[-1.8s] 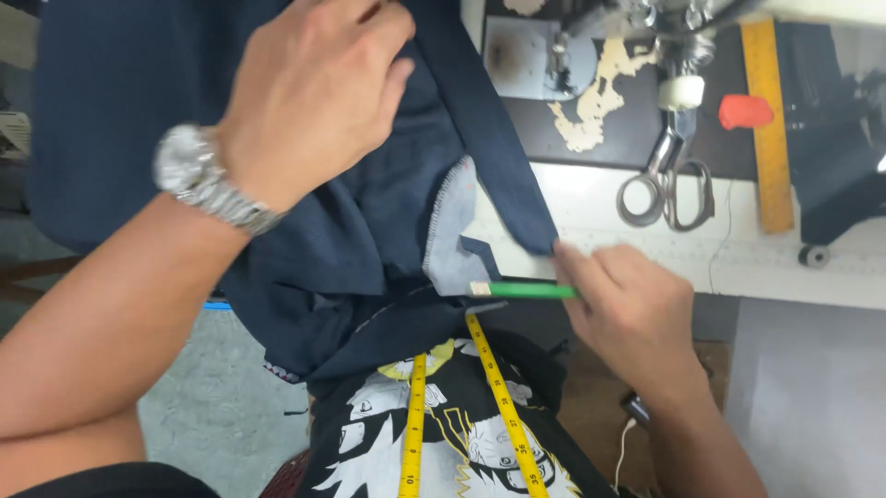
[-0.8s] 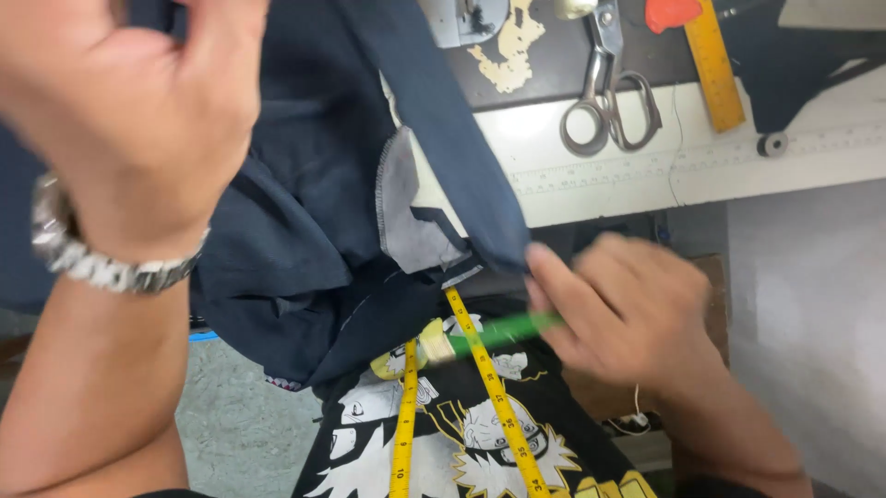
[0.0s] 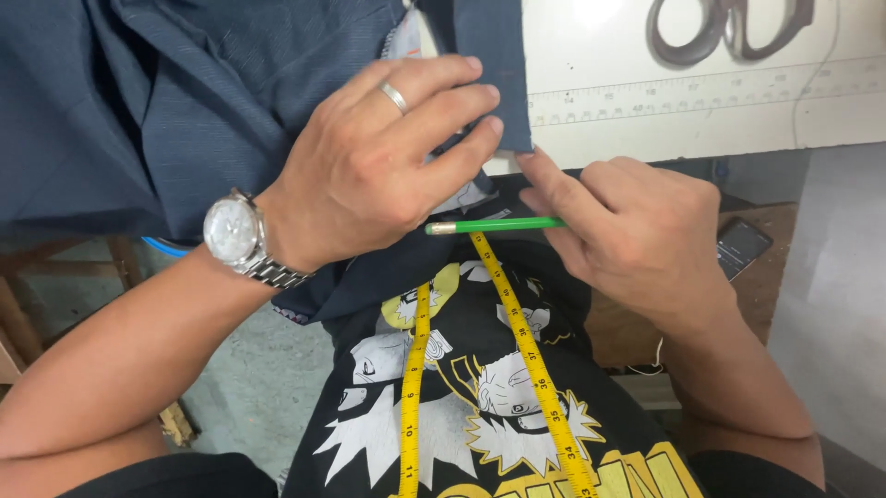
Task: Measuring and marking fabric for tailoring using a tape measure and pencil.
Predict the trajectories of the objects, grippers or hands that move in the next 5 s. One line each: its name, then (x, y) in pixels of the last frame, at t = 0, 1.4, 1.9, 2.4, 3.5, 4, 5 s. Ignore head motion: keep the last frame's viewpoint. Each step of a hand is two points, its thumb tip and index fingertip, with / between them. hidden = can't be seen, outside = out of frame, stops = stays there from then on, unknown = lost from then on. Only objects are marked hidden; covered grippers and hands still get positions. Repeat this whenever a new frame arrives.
green pencil: (519, 224) (549, 197) (542, 184) (536, 204) (601, 230) (596, 223) (597, 231)
navy fabric strip: (491, 41) (511, 94) (515, 95) (511, 92) (523, 91) stops
left hand: (483, 127)/(485, 126) (462, 103)/(464, 112) (472, 118)/(483, 115) (471, 114)/(470, 120) (505, 113)/(498, 112) (500, 111)/(507, 108) (501, 112)/(504, 115)
right hand: (533, 183)/(531, 161) (550, 139)/(552, 124) (552, 105)/(555, 116) (567, 118)/(526, 112) (563, 188)/(565, 165) (558, 179)/(557, 157) (555, 194)/(578, 176)

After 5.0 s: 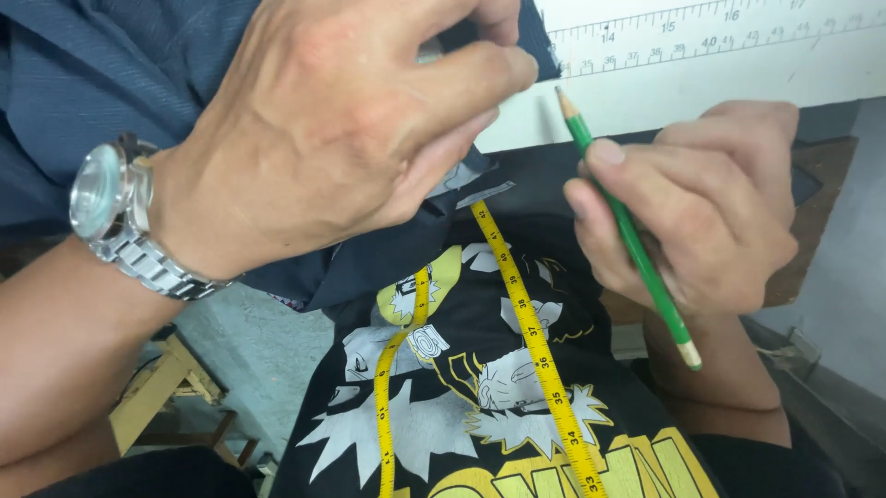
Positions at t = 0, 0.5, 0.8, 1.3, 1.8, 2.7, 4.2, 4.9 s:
green pencil: (627, 228) (751, 94) (736, 93) (786, 85) (653, 216) (634, 220) (826, 205) outside
navy fabric strip: (536, 35) (528, 39) (528, 37) (532, 29) (539, 36) (546, 44) (484, 94) (491, 137)
left hand: (496, 65)/(502, 72) (495, 58)/(487, 78) (483, 55)/(492, 72) (509, 57)/(479, 86) (493, 50)/(498, 68) (525, 61)/(510, 67) (467, 28)/outside (486, 3)/outside
right hand: (572, 175)/(604, 153) (625, 44)/(601, 54) (609, 49)/(592, 54) (621, 16)/(621, 60) (581, 131)/(586, 114) (568, 139)/(570, 118) (666, 110)/(655, 48) (654, 3)/(658, 29)

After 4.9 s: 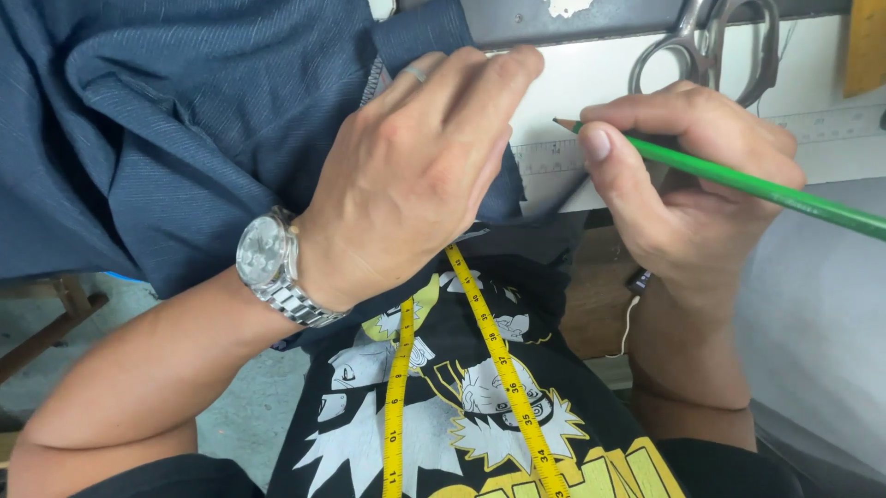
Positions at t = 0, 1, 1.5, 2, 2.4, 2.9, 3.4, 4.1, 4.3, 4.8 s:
green pencil: (727, 176) (721, 207) (683, 207) (693, 250) (791, 258) (666, 301) (665, 305) (675, 305) (680, 300) (843, 288)
navy fabric strip: (496, 187) (601, 291) (559, 375) (640, 404) (718, 339) (662, 212) (667, 212) (646, 245) (644, 240) (626, 249)
left hand: (493, 105)/(534, 67) (605, 242)/(540, 242) (572, 319)/(485, 290) (588, 220)/(602, 208) (561, 170)/(585, 171) (576, 161)/(586, 151) (577, 175)/(594, 162) (578, 192)/(596, 171) (575, 180)/(590, 162) (563, 139)/(564, 118)
right hand: (594, 112)/(597, 126) (670, 217)/(668, 119) (583, 192)/(615, 182) (594, 188)/(641, 189) (759, 250)/(730, 146) (610, 232)/(622, 223) (611, 239)/(624, 232) (611, 220)/(627, 218) (602, 202)/(621, 188) (801, 231)/(762, 169)

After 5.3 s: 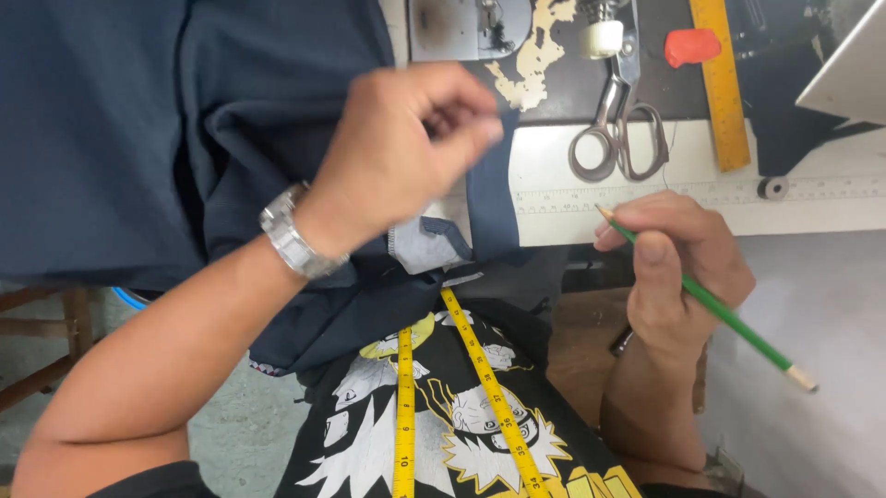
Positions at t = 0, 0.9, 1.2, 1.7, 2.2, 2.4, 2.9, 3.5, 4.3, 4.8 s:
green pencil: (703, 296) (545, 149) (566, 154) (718, 323) (676, 336) (681, 297) (675, 272) (754, 211) (738, 83) (738, 83)
navy fabric strip: (491, 194) (466, 186) (474, 194) (492, 181) (492, 181) (515, 189) (519, 181) (457, 142) (475, 142) hidden
left hand: (498, 128)/(496, 117) (502, 178)/(482, 184) (499, 192)/(492, 152) (441, 64)/(381, 122) (453, 115)/(412, 166) (539, 257)/(541, 254) (537, 249)/(541, 249) (530, 288)/(548, 293) (469, 117)/(440, 28) unknown
right hand: (652, 233)/(627, 217) (522, 152)/(529, 163) (524, 142)/(539, 166) (664, 257)/(658, 239) (615, 267)/(626, 258) (598, 255)/(599, 248) (564, 235)/(572, 247) (736, 191)/(724, 203) (694, 140)/(710, 123) (548, 266)/(549, 267)

